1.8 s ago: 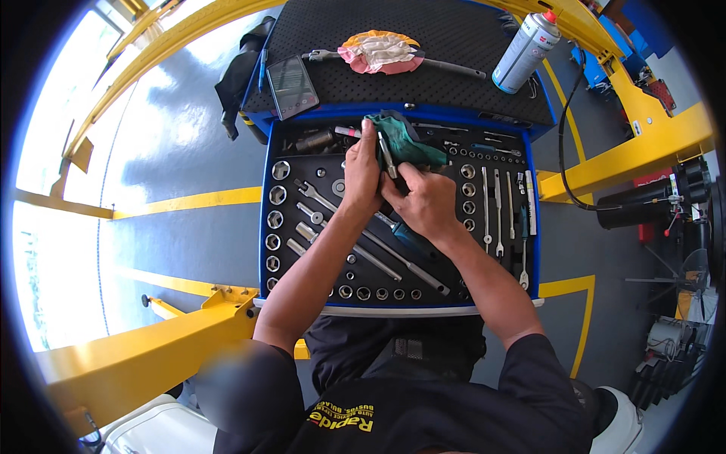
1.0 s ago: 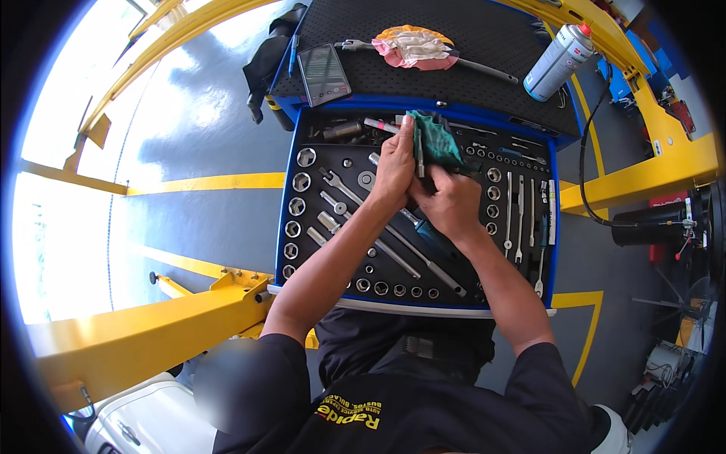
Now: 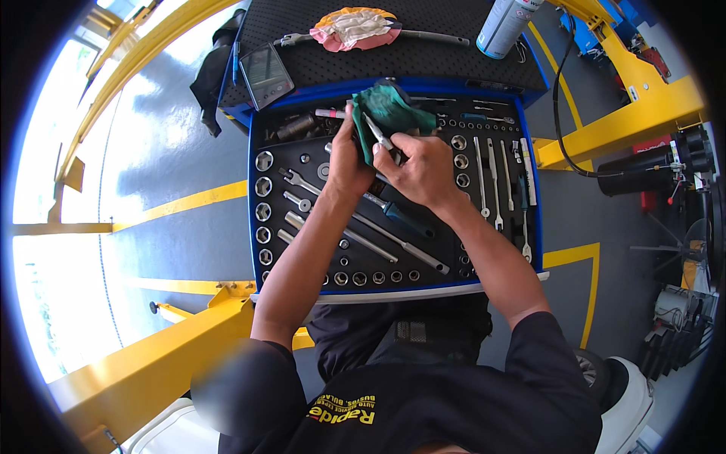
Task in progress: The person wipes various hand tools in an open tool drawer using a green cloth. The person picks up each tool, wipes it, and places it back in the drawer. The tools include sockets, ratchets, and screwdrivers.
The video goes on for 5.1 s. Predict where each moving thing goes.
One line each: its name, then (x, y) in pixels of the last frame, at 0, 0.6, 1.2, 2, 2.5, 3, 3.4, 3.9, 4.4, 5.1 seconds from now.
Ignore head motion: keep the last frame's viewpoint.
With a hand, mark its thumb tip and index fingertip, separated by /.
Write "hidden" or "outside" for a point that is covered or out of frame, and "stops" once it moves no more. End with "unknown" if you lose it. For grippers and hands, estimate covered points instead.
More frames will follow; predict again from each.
green cloth: (391, 113) (378, 118) (377, 119) (376, 118) (377, 118) (377, 119) (378, 120) (382, 124) (375, 125) (389, 116)
short chrome extension bar: (378, 134) (536, 203) (521, 237) (516, 235) stops
long chrome extension bar: (507, 175) (507, 175) (507, 175) (507, 175) (507, 175) (507, 175) (507, 175) (511, 171) (464, 160) (381, 146)
left hand: (344, 106)/(381, 99) (338, 110)/(362, 96) stops
right hand: (382, 148)/(397, 153) (536, 208)/(540, 203) (519, 246)/(526, 242) (513, 252)/(518, 237) (519, 246)/(520, 242) (519, 245)/(518, 243) (503, 188)/(510, 189) (507, 180)/(512, 192) (377, 162)/(388, 160) (383, 152)/(389, 160)

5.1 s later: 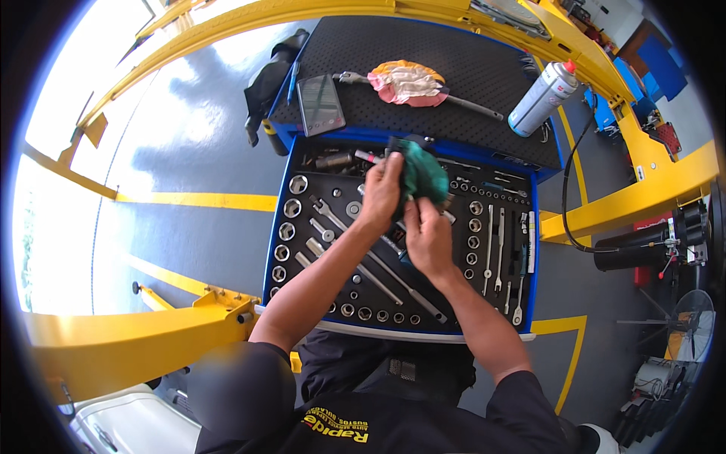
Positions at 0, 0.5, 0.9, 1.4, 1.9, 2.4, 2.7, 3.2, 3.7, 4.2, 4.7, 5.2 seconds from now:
green cloth: (420, 173) (419, 173) (429, 173) (438, 179) (437, 173) (402, 193) (391, 179) (427, 174) (436, 174) (424, 180) (470, 160) (470, 160)
long chrome extension bar: (410, 199) (407, 196) (416, 195) (416, 192) (416, 189) (395, 152) hidden hidden hidden (383, 146) (436, 176) (447, 166)
left hand: (398, 154)/(413, 162) (393, 155)/(412, 164) (398, 159)/(411, 172) (410, 166)/(426, 175) (410, 167)/(420, 167) (385, 148)/(409, 176) (390, 159)/(400, 144) (404, 158)/(414, 166) (414, 162)/(424, 171) (384, 142)/(399, 148) (428, 175)/(421, 175) (432, 183)/(424, 197)
right hand: (409, 204)/(412, 213) (408, 207)/(412, 215) (413, 201)/(416, 207) (417, 202)/(424, 204) (411, 201)/(421, 195) (420, 192)/(430, 175) (395, 205)/(424, 162) (426, 185)/(423, 189) (427, 186)/(423, 192) (460, 174)/(433, 170) (473, 163)/(465, 173) (504, 163)/(485, 148)

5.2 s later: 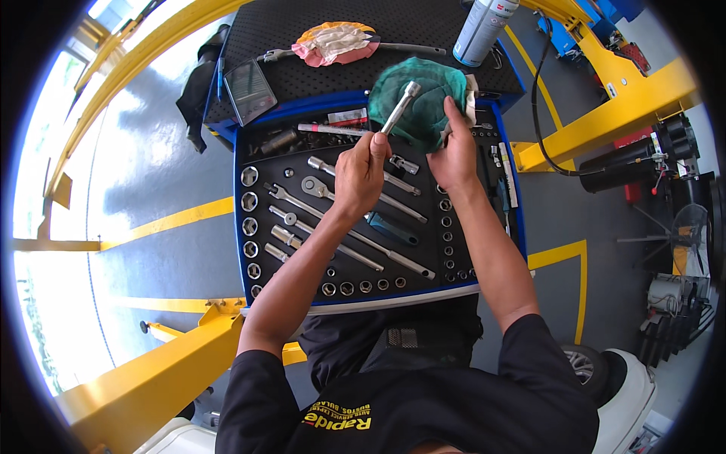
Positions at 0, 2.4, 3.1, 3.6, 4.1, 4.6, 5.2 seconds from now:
green cloth: (420, 102) (373, 142) (355, 147) (362, 150) (367, 148) (369, 150) (383, 152)
long chrome extension bar: (396, 115) hidden hidden hidden (348, 118) (346, 115) (360, 121)
left hand: (383, 135)/(380, 153) (350, 110)/(381, 127) (330, 118)/(364, 127) (336, 109)/(364, 132) (350, 108)/(369, 120) (345, 112)/(365, 114) (362, 117)/(376, 119)
right hand: (457, 97)/(433, 87) (384, 154)/(374, 151) (358, 166)/(359, 142) (363, 168)/(360, 145) (369, 164)/(365, 147) (368, 163)/(360, 161) (377, 153)/(371, 131)

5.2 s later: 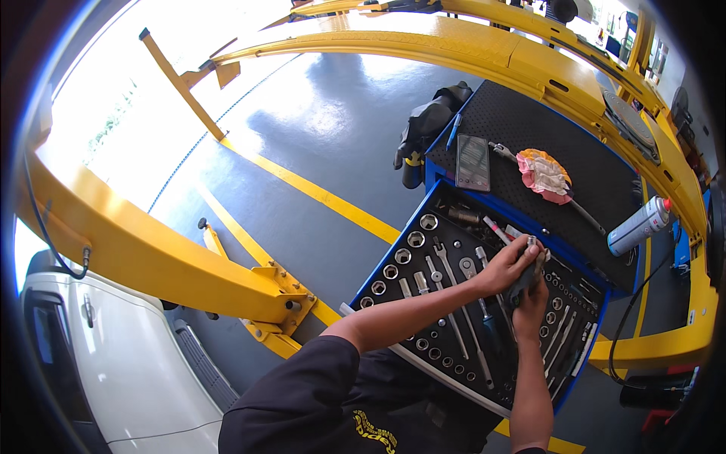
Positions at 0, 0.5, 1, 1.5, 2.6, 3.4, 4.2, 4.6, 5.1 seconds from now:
green cloth: (526, 278) (573, 272) (545, 248) (550, 273) (546, 271) (570, 274) (554, 273) (492, 282) (538, 275)
long chrome extension bar: (530, 246) (545, 293) (552, 244) hidden hidden (546, 296) (533, 282) (491, 251) hidden
left hand: (535, 246)/(539, 252) (541, 290)/(522, 288) (536, 262)/(529, 273) (533, 301)/(522, 302) (535, 296)/(523, 294) (536, 303)/(528, 297) (527, 270)/(512, 282) (495, 211)/(494, 229) (524, 254)/(540, 264)
right hand: (525, 276)/(527, 256) (591, 271)/(588, 270) (572, 282)/(552, 260) (566, 270)/(556, 266) (566, 272)/(549, 267) (589, 273)/(579, 260) (571, 272)/(562, 264) (500, 278)/(497, 261) (540, 270)/(525, 276)

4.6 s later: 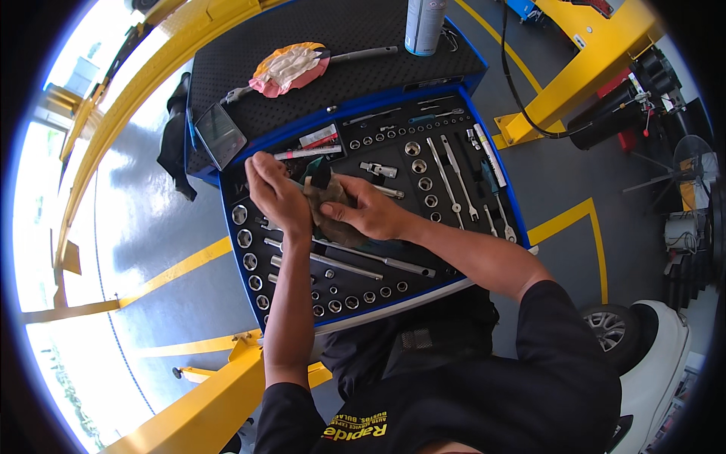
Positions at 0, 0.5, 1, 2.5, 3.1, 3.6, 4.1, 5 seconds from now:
green cloth: (327, 204) (359, 155) (364, 134) (343, 148) (385, 156) (377, 159) stops
long chrome extension bar: (295, 185) hidden hidden (337, 169) (485, 154) (471, 164) stops
left hand: (259, 156)/(279, 165) (328, 152)/(361, 138) (368, 164)/(372, 150) (320, 137)/(320, 135) (369, 148)/(358, 137) (359, 149)/(351, 141) stops
right hand: (326, 197)/(313, 183) (353, 150)/(349, 168) (371, 131)/(368, 126) (384, 158)/(383, 148) (482, 155)/(489, 156) (470, 168)/(479, 169) (472, 171)/(481, 169) (463, 144)/(480, 152)

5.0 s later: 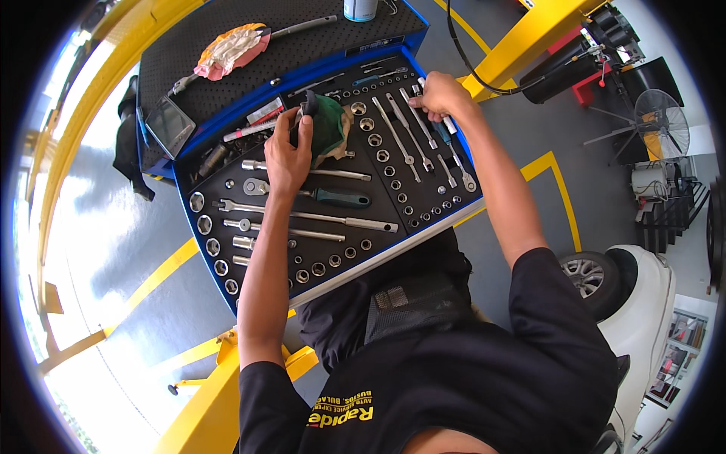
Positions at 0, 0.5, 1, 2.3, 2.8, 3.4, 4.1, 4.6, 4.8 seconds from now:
green cloth: (324, 127) (327, 124) (319, 119) (343, 126) (270, 110) (277, 120) (275, 145) (302, 138) (308, 116)
small chrome flex-head handle: (410, 132) (410, 132) (412, 133) (307, 95) (228, 112) (241, 113) (228, 136) (275, 100) (284, 87)
left hand: (309, 117)/(300, 112) (305, 115)/(299, 112) (298, 112)/(299, 116) (331, 113)/(351, 125) (270, 116)/(271, 109) (267, 122)/(254, 110) (232, 124)/(241, 112) (264, 117)/(289, 96) (306, 131)/(307, 111)
right hand: (410, 102)/(429, 107) (399, 112)/(405, 93) (403, 109)/(401, 80) (329, 77)/(327, 91) (290, 137)/(282, 117) (296, 148)/(282, 129) (286, 139)/(272, 148) (307, 104)/(291, 133) (313, 96)/(293, 106)

